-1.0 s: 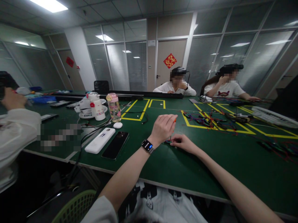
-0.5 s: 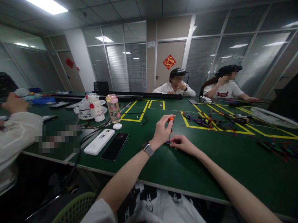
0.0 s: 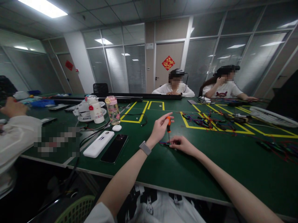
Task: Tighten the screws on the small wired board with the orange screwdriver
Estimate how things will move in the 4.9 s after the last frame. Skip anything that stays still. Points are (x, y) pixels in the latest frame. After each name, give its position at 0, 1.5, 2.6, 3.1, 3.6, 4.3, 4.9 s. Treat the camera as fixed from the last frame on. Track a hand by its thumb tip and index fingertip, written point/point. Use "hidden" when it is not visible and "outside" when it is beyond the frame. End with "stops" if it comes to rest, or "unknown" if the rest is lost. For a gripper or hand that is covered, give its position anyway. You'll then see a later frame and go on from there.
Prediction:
left hand: (169, 119)/(173, 113) (171, 120)/(173, 117) (169, 120)/(174, 115) (168, 119)/(172, 113) (171, 121)/(172, 115) (173, 124)/(173, 119) (173, 125)/(177, 117)

